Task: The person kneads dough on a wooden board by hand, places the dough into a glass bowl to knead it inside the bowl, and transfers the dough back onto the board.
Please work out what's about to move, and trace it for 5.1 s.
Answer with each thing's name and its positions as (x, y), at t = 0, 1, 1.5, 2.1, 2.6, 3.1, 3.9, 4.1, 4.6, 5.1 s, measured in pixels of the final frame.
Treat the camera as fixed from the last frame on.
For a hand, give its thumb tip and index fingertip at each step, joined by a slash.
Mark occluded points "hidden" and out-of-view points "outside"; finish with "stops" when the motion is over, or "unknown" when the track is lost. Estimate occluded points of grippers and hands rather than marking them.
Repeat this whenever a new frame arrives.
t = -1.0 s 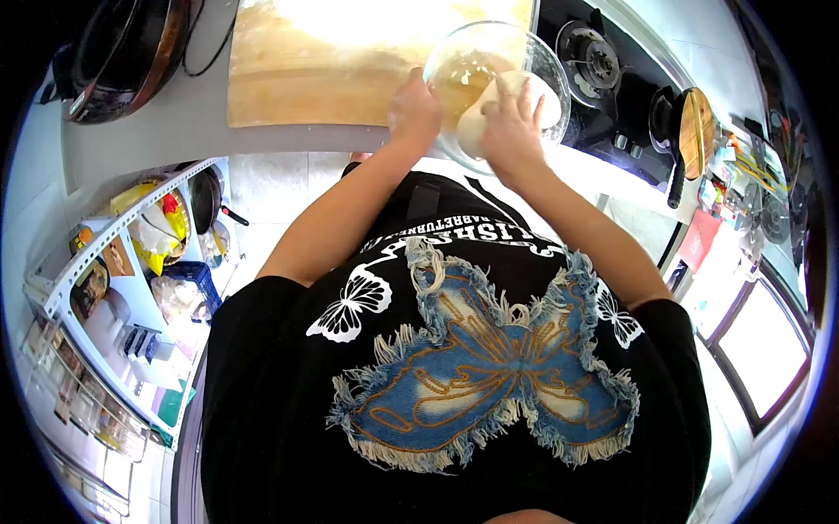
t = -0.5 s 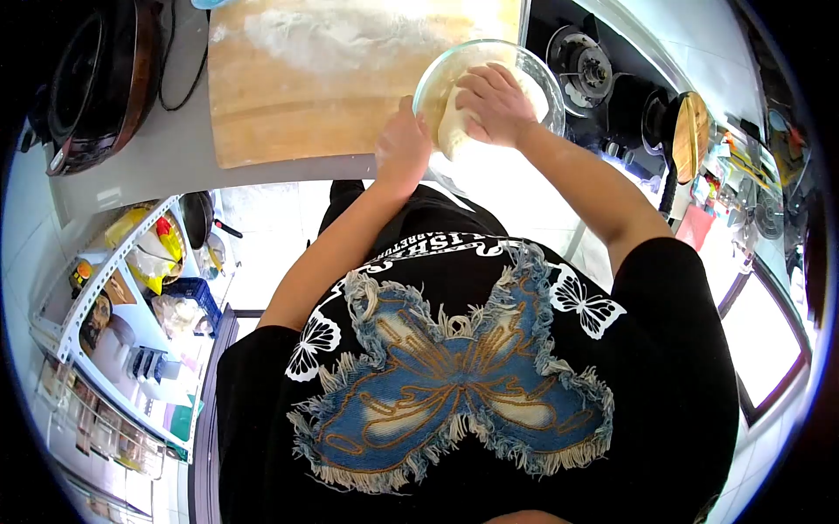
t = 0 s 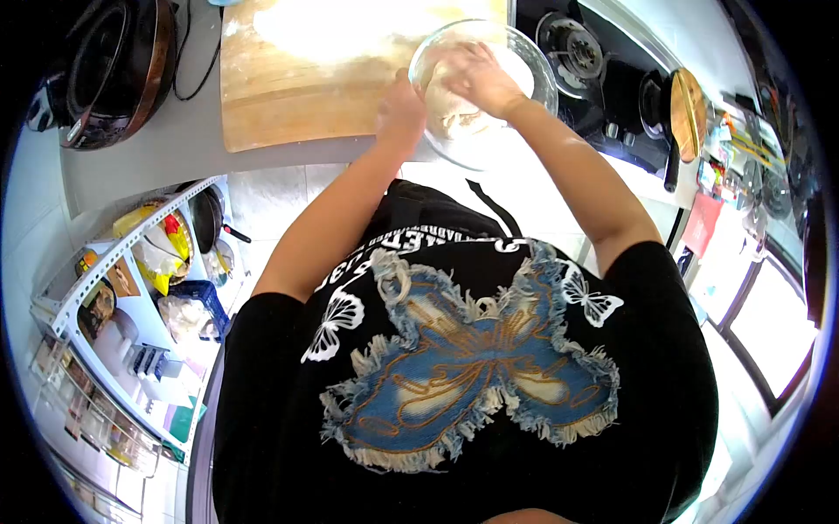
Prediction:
ball of white dough: (469, 94) (488, 92) (466, 57) (450, 96) (456, 129) (447, 127) (275, 51) (266, 36) (342, 18) (387, 60)
left hand: (420, 87)/(410, 81) (421, 87)/(414, 82) (432, 84)/(422, 79) (412, 79)/(403, 73) (408, 76)/(403, 72) (412, 74)/(404, 73) (329, 120)/(326, 119) (335, 53)/(324, 24) (430, 36)/(426, 2) (386, 18)/(388, 18)
right hand: (454, 83)/(449, 59) (507, 59)/(500, 63) (467, 80)/(487, 65) (468, 63)/(477, 55) (457, 119)/(474, 77) (460, 115)/(480, 72) (354, 10)/outside (370, 13)/(379, 9) (509, 70)/(499, 63) (511, 150)/(500, 151)

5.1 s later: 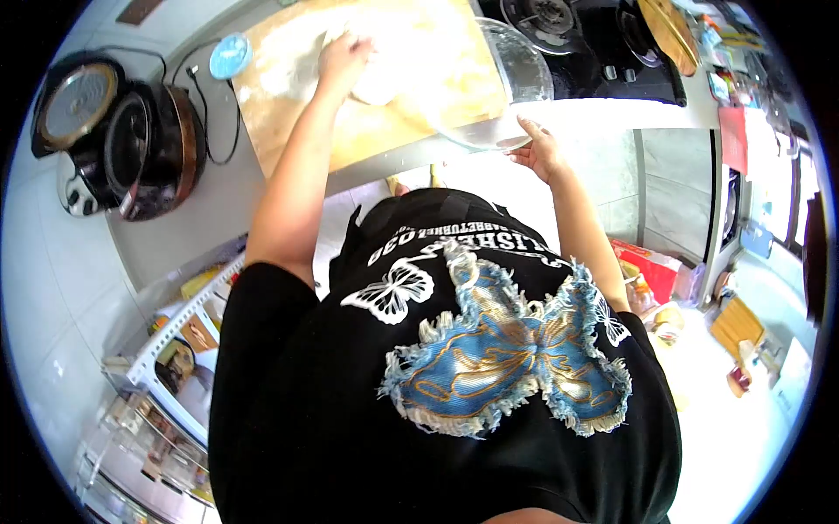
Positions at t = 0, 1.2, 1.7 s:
clear glass mixing bowl: (489, 84) (554, 92) (570, 114)
ball of white dough: (367, 65) (513, 53) (513, 53)
left hand: (368, 43)/(369, 44) (361, 115)/(366, 117) (336, 134)/(339, 135)
right hand: (520, 118)/(514, 125) (584, 158)/(574, 149) (613, 165)/(603, 163)

